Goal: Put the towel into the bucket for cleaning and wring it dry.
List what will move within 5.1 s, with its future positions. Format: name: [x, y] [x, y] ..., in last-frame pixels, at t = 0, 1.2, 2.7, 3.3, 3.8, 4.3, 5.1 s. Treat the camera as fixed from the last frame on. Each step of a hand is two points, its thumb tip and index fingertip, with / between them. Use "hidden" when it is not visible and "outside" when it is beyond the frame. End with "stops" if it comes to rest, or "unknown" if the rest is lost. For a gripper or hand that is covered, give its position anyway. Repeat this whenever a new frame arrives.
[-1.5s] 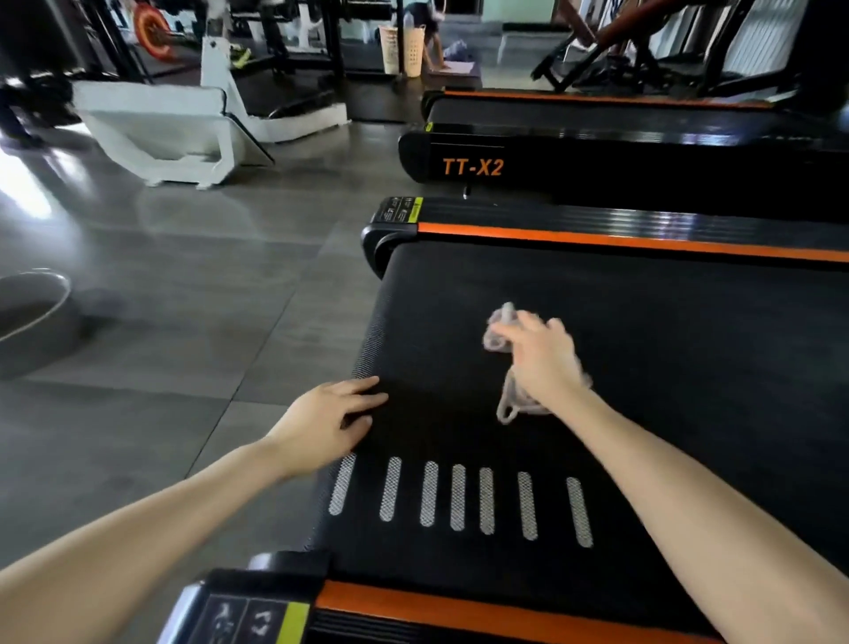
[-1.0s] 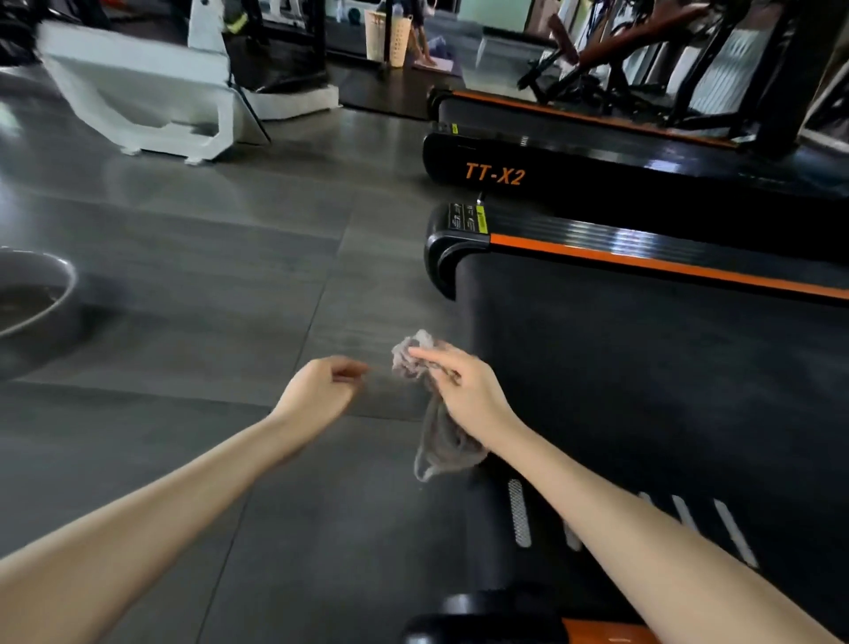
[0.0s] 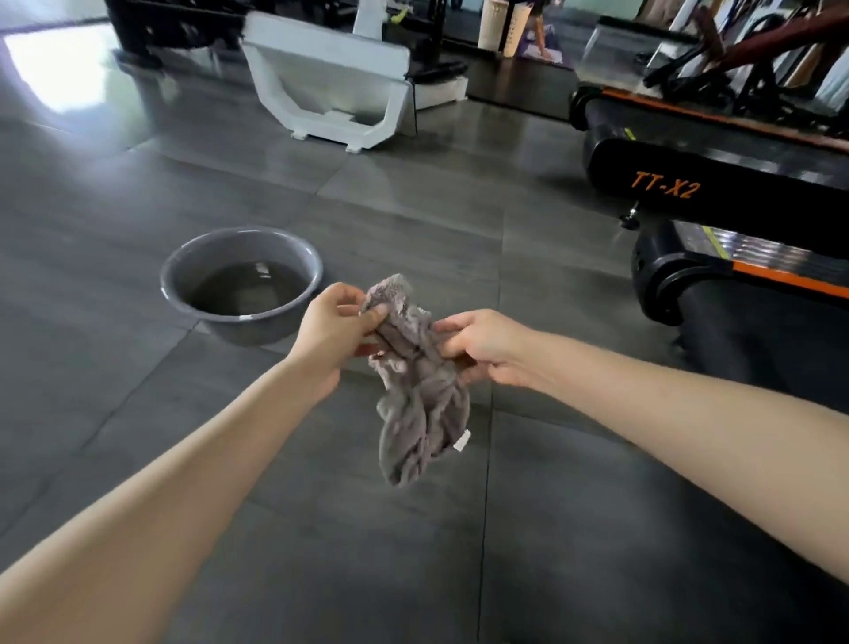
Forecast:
gray towel: [415, 381] [253, 284] [238, 270] [239, 295] [237, 284] [240, 282] [247, 295]
left hand: [387, 310]/[367, 308] [184, 241]/[189, 232] [225, 248]/[243, 254] [207, 257]/[211, 274] [212, 250]/[245, 272] [225, 244]/[241, 267] [209, 254]/[225, 277]
right hand: [440, 357]/[421, 334] [273, 267]/[264, 267] [221, 246]/[234, 267] [244, 302]/[250, 282] [219, 260]/[219, 266] [241, 248]/[240, 269] [257, 290]/[248, 292]

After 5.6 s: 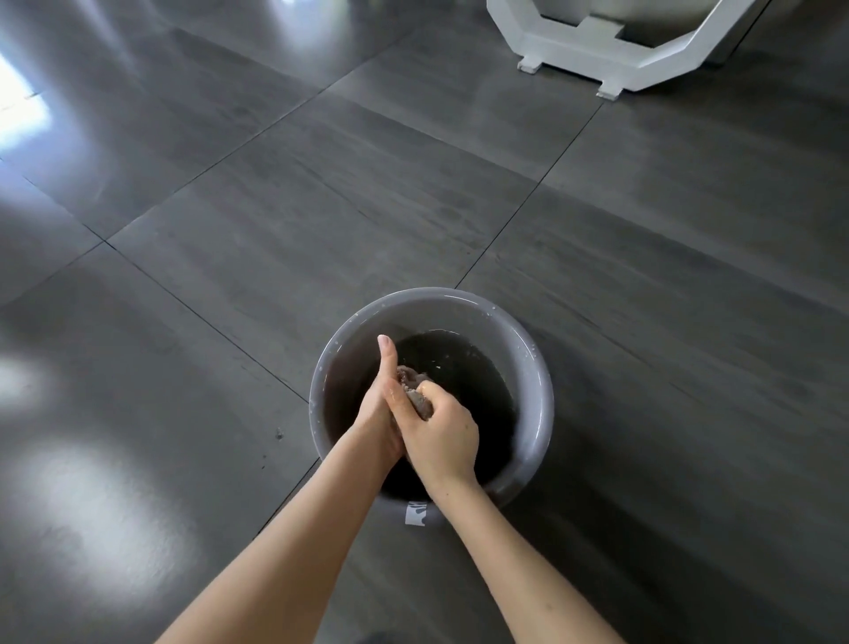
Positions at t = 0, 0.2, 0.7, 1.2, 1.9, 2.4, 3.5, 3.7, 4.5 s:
gray towel: [414, 396] [410, 406] [422, 390] [446, 342] [411, 386] [424, 377] [407, 368] [404, 374] [434, 356]
left hand: [394, 328]/[432, 377] [392, 333]/[414, 370] [384, 337]/[376, 328] [468, 390]/[411, 288] [406, 334]/[402, 332] [411, 326]/[407, 335] [397, 342]/[428, 352] [388, 343]/[416, 347] [447, 308]/[448, 305]
right hand: [388, 380]/[407, 416] [427, 367]/[415, 385] [436, 365]/[450, 383] [457, 328]/[454, 282] [446, 357]/[430, 359] [482, 320]/[427, 326] [424, 333]/[405, 346] [411, 334]/[403, 349] [467, 333]/[425, 343]

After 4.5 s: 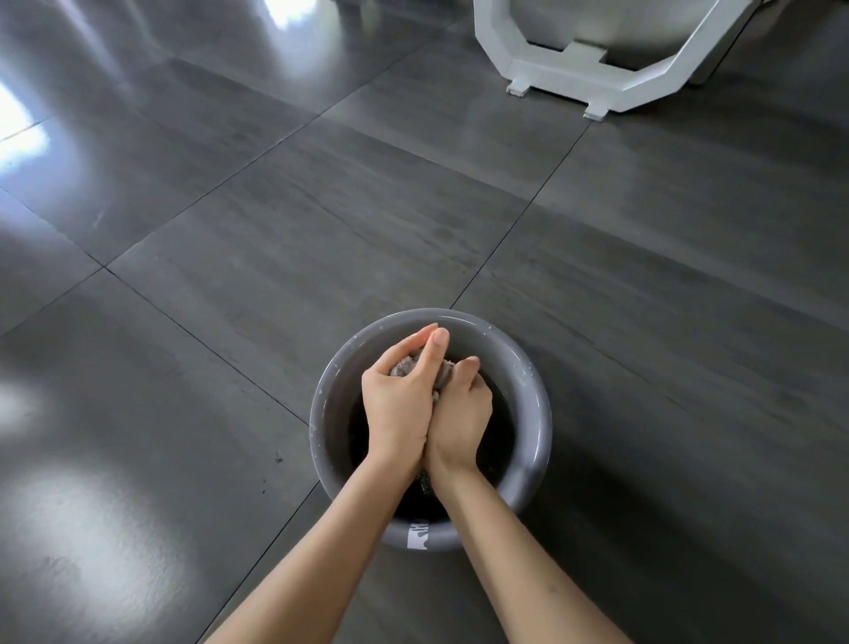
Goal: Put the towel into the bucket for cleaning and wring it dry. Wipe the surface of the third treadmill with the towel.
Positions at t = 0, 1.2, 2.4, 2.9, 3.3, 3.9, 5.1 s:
gray towel: [432, 378] [421, 386] [426, 390] [460, 387] hidden hidden hidden
left hand: [444, 332]/[445, 329] [402, 317]/[428, 312] [421, 347]/[392, 340] [438, 326]/[443, 341] unknown
right hand: [464, 355]/[423, 365] [444, 359]/[416, 374] [443, 328]/[423, 361] [468, 362]/[480, 355] unknown

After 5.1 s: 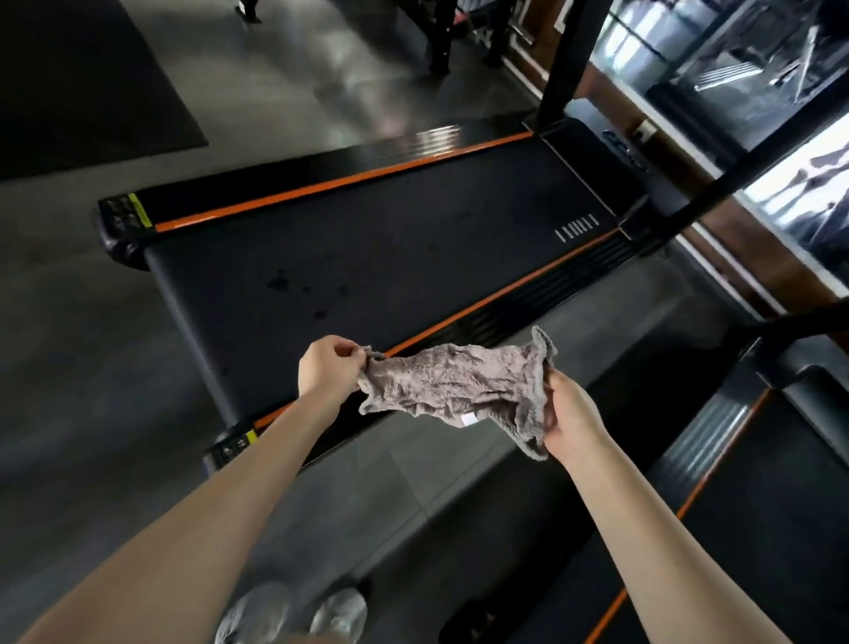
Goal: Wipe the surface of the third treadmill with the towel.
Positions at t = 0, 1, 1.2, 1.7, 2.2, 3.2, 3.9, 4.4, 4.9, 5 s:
gray towel: [462, 385] [479, 261] [470, 269] [461, 281] [463, 280] [491, 256] [574, 221] [577, 209] [577, 195] [572, 191]
left hand: [358, 347]/[360, 346] [442, 264]/[438, 268] [436, 286]/[432, 288] [436, 292]/[420, 286] [437, 292]/[419, 285] [460, 260]/[445, 251] [531, 218]/[521, 207] [532, 219]/[520, 206] [508, 201]/[495, 191] [508, 202]/[496, 192]
right hand: [533, 367]/[515, 369] [509, 232]/[495, 241] [496, 246]/[489, 253] [451, 296]/[442, 275] [459, 286]/[446, 280] [486, 256]/[480, 249] [571, 217]/[569, 215] [567, 213]/[567, 198] [571, 191]/[567, 186] [566, 186]/[564, 181]

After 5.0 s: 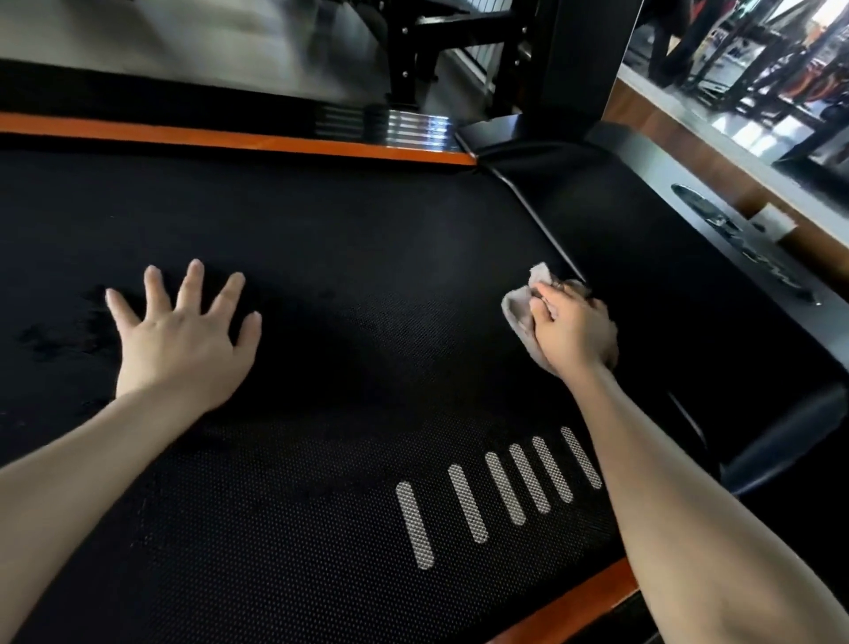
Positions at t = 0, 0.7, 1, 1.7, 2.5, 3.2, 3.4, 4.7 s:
gray towel: [547, 319] [335, 266] [463, 260] [341, 198] [543, 286] [603, 390] [457, 437] [399, 457]
left hand: [255, 316]/[235, 272] [250, 313]/[233, 267] [259, 306]/[238, 264] [279, 239]/[265, 203] [277, 243]/[263, 209] [269, 402]/[258, 341] [267, 404]/[259, 344] [259, 396]/[255, 339]
right hand: [536, 298]/[535, 283] [291, 276]/[269, 265] [451, 245]/[439, 233] [318, 188]/[305, 178] [540, 274]/[526, 258] [584, 365]/[576, 375] [430, 416]/[420, 373] [336, 467]/[335, 430]

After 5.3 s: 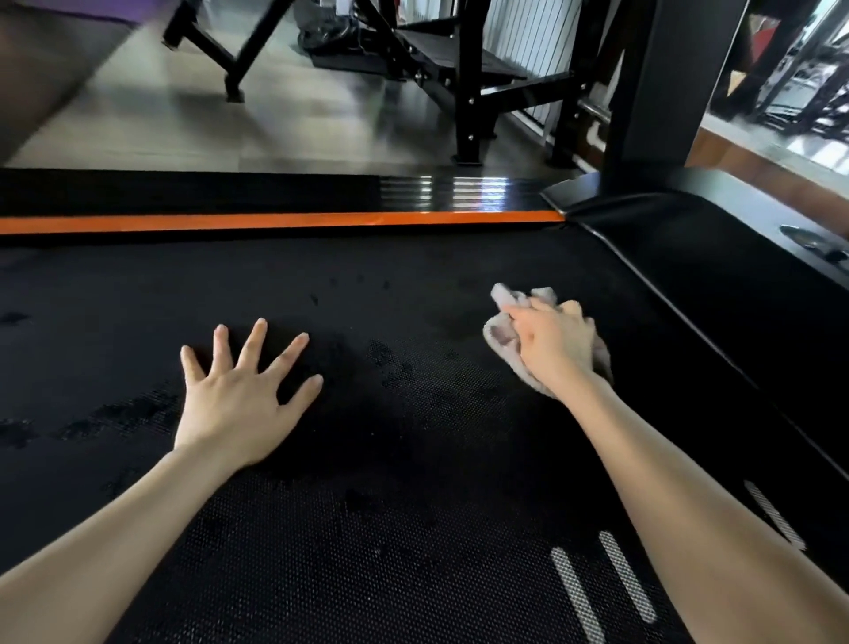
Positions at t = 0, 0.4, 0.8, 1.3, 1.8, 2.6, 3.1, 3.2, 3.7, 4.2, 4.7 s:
gray towel: [539, 340] [478, 326] [469, 310] [399, 292] [413, 267] [352, 331] [396, 299] [388, 361] [470, 404] outside [144, 598]
left hand: [318, 376]/[302, 324] [297, 365]/[274, 320] [300, 365]/[277, 326] [296, 365]/[276, 318] [303, 369]/[280, 336] [297, 363]/[275, 320] [297, 365]/[276, 322] [299, 365]/[277, 325] [288, 370]/[274, 338] [2, 589]/[16, 500] outside/[27, 502]
right hand: [511, 330]/[500, 309] [435, 314]/[432, 303] [419, 321]/[434, 286] [347, 304]/[328, 274] [379, 252]/[390, 250] [302, 369]/[294, 335] [349, 276]/[358, 282] [334, 350]/[342, 346] [429, 368]/[435, 361] outside [47, 625]/[58, 596]

